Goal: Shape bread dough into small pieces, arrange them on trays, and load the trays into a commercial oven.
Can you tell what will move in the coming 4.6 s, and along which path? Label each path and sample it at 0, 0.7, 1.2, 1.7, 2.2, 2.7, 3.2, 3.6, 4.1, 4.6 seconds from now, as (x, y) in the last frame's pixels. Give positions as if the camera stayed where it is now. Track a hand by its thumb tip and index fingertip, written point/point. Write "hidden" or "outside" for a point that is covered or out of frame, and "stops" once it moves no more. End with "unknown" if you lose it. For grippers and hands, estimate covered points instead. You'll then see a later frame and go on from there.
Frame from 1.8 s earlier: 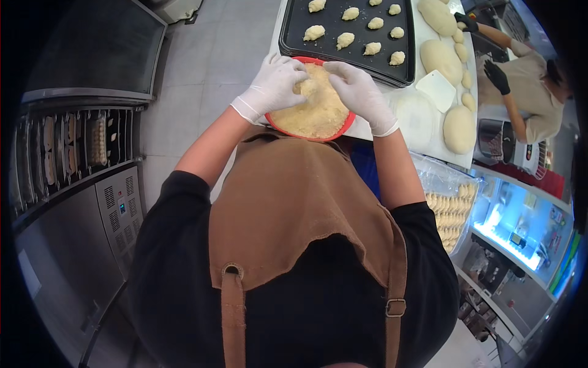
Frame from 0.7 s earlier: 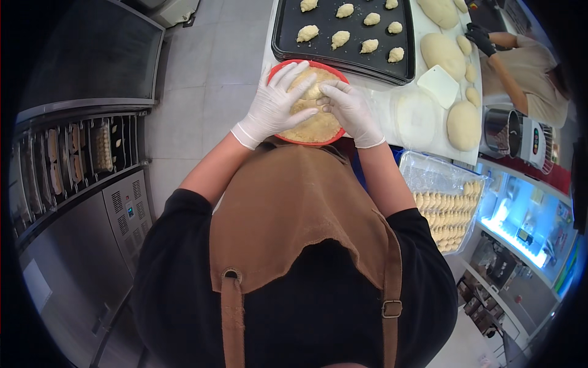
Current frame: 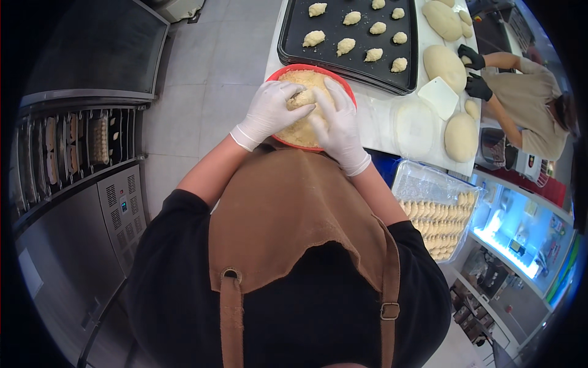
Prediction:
small rolled dough piece: (303, 98) (307, 97) (321, 80) outside outside outside outside outside hidden hidden
small rolled dough piece: hidden hidden hidden hidden hidden hidden hidden hidden (458, 193) (452, 162)
left hand: (308, 106)/(301, 92) (307, 107)/(304, 92) (304, 114)/(298, 91) (307, 151)/(303, 129) (313, 171)/(311, 151) (285, 133)/(291, 128) (281, 81)/(292, 71) (251, 80)/(260, 71) (282, 103)/(285, 86) (317, 119)/(326, 102)
right hand: (309, 114)/(315, 88) (316, 108)/(324, 86) (326, 89)/(322, 85) outside outside (307, 117)/(309, 115) (432, 171)/(436, 172) (442, 172)/(444, 173) (459, 192)/(462, 188) (456, 165)/(452, 153)

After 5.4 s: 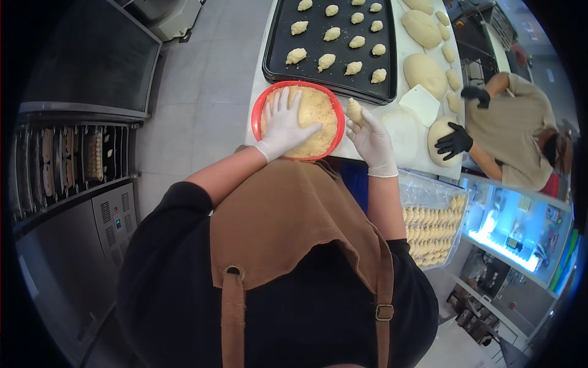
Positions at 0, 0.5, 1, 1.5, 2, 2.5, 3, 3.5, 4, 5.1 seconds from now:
small rolled dough piece: (354, 111) (337, 102) (301, 122) (301, 125) (305, 116) (312, 117) (300, 116) (307, 113) (311, 120) (302, 122)
left hand: (311, 125)/(302, 99) (311, 127)/(312, 110) (285, 97)/(290, 92) (285, 95)/(292, 92) (288, 97)/(292, 87) (305, 125)/(308, 109) (307, 124)/(301, 112) (307, 125)/(300, 111) (312, 129)/(311, 102) (298, 140)/(297, 122)
right hand: (365, 114)/(353, 106) (346, 104)/(340, 96) (298, 137)/(301, 116) (298, 142)/(301, 119) (303, 121)/(306, 112) (322, 110)/(313, 112) (301, 136)/(311, 107) (314, 125)/(327, 101) (325, 117)/(317, 115) (307, 123)/(303, 120)

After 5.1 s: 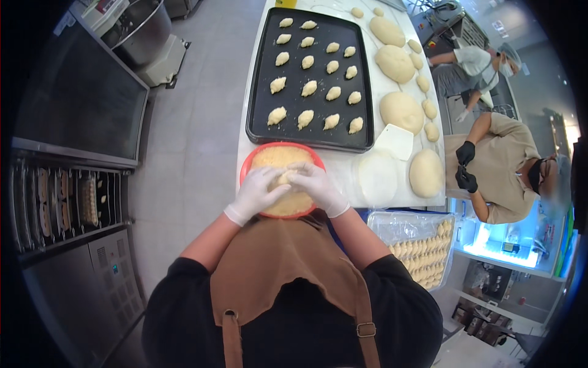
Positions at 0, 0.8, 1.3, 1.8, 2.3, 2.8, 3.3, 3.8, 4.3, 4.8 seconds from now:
small rolled dough piece: (309, 25) (309, 25) (309, 25) (308, 32) (315, 35) (337, 17) (337, 17) (337, 17) (337, 17) hidden
small rolled dough piece: (288, 178) (337, 43) (335, 40) (340, 36) (346, 30) (355, 22) (355, 22) (355, 22) (355, 22) hidden
left hand: (286, 192)/(283, 174) (276, 220)/(274, 202) (281, 236)/(278, 217) (284, 233)/(279, 216) (283, 232)/(280, 214) (256, 187)/(263, 178) (263, 134)/(270, 120) (246, 134)/(255, 120) (220, 152)/(225, 140) (286, 186)/(292, 165)
right hand: (293, 176)/(289, 171) (341, 42)/(338, 44) (339, 39)/(340, 43) (319, 40)/(309, 36) (323, 38)/(312, 30) (277, 125)/(288, 133) (335, 149)/(338, 143) (422, 211)/(427, 211) (422, 203)/(422, 204) (442, 231)/(442, 230)

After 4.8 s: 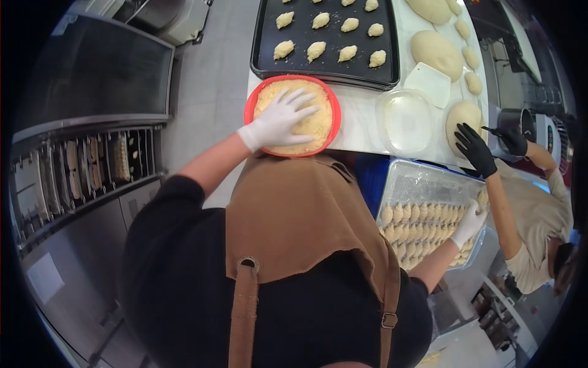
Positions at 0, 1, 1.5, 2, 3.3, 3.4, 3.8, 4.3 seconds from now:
small rolled dough piece: (482, 198) (311, 111) (323, 113) (323, 117) (305, 104) (302, 104) (294, 98) (318, 73)
left hand: (309, 126)/(315, 105) (301, 94)/(307, 87) (305, 96)/(311, 91) (315, 111)/(322, 91) (307, 109)/(306, 97) (305, 107)/(303, 96) (302, 108)/(301, 93) (308, 125)/(296, 95)
right hand: (476, 202)/(476, 201) (312, 125)/(314, 104) (331, 121)/(337, 106) (340, 107)/(334, 108) (329, 100)/(326, 93) (334, 99)/(331, 93) (330, 102)/(327, 101) (332, 75)/(325, 75)

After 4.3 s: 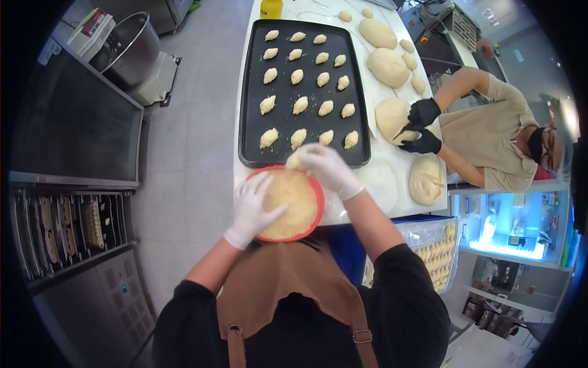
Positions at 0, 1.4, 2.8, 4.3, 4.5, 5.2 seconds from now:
small rolled dough piece: (298, 37) (298, 37) (317, 53) (318, 20) stops
small rolled dough piece: (320, 39) (320, 39) (320, 39) (334, 26) (338, 20) (338, 20)
small rolled dough piece: (296, 161) (349, 32) stops
left hand: (285, 205)/(271, 177) (279, 202)/(285, 198) (251, 52)/(259, 45) (254, 42)/(263, 40) (254, 41)/(263, 40) (281, 52)/(275, 51)
right hand: (304, 156)/(297, 155) (297, 204)/(295, 195) (320, 65)/(324, 74) (341, 83)/(346, 93) (353, 89)/(358, 98) (341, 112)/(333, 122)

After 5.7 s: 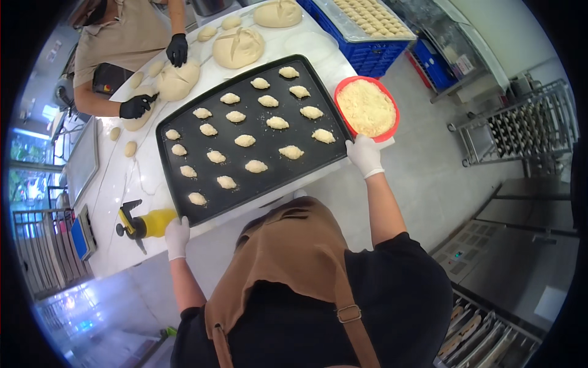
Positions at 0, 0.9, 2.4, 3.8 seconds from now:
small rolled dough piece: (188, 171) (169, 145) (476, 141) hidden
small rolled dough piece: (179, 150) (161, 113) (482, 150) hidden
small rolled dough piece: (173, 134) (155, 91) (485, 157) hidden
black baking tray: (246, 132) (252, 97) (446, 166) (493, 134)
left hand: (184, 219)/(181, 225) (155, 192)/(155, 182) (454, 119)/(454, 125) (492, 91)/(490, 90)
right hand: (349, 143)/(359, 146) (378, 130)/(370, 127) (422, 195)/(418, 192) (512, 169)/(505, 171)

